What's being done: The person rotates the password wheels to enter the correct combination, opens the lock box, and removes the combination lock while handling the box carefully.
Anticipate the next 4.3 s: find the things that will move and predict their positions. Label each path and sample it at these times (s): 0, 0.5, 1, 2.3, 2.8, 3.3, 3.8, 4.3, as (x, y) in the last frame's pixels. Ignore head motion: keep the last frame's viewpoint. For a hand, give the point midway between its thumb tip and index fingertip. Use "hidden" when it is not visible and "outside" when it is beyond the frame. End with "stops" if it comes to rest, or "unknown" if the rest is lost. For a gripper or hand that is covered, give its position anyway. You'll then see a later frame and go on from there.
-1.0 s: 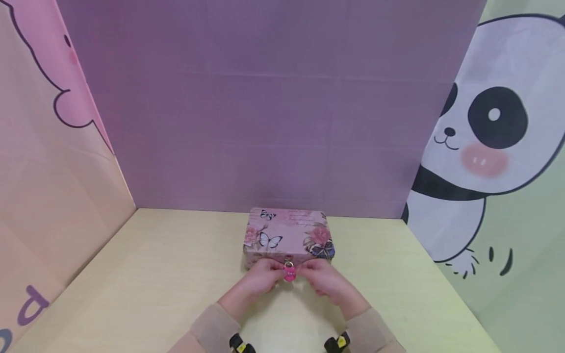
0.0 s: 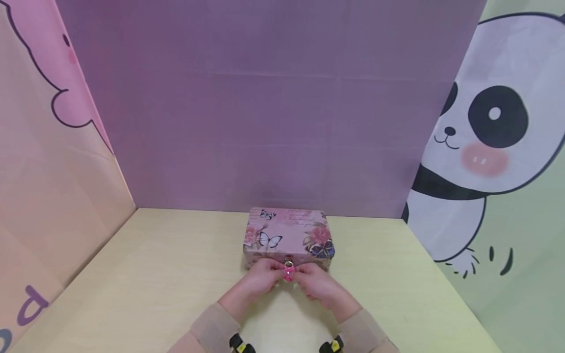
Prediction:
right hand: (290, 278) (290, 277) (290, 277) (299, 270) (295, 271) (291, 277) stops

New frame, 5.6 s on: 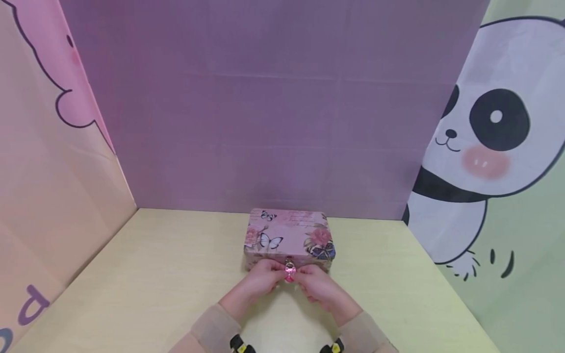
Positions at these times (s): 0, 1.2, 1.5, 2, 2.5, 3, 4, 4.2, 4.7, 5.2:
right hand: (291, 278) (298, 266) (299, 271) (295, 274) (291, 277) (290, 278) (292, 278) (293, 276) (297, 268) (295, 275)

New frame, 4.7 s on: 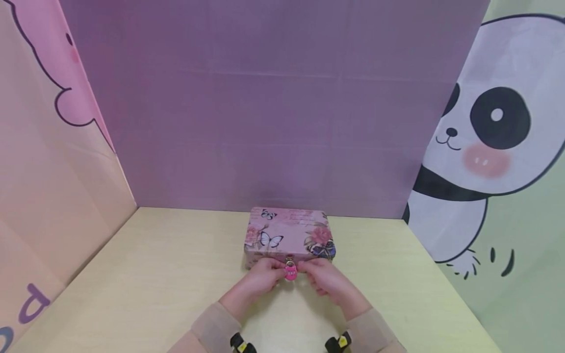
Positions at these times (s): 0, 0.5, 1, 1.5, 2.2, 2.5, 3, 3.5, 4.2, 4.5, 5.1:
right hand: (297, 267) (295, 274) (295, 277) (295, 278) (295, 278) (294, 278) (294, 280) (295, 280) (295, 280) (295, 280) (298, 273)

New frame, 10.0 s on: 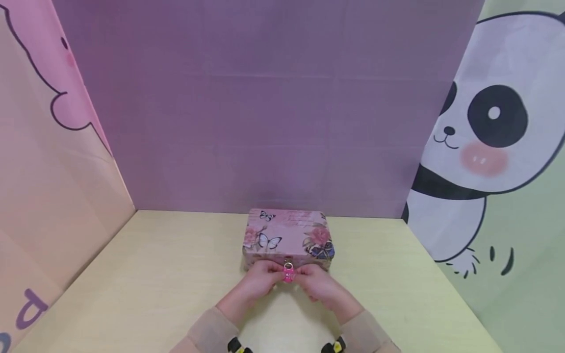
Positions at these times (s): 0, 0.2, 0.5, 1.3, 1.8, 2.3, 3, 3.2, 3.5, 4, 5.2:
right hand: (292, 279) (292, 278) (293, 278) (299, 269) (293, 275) (293, 279) (294, 279) (294, 279) (294, 277) stops

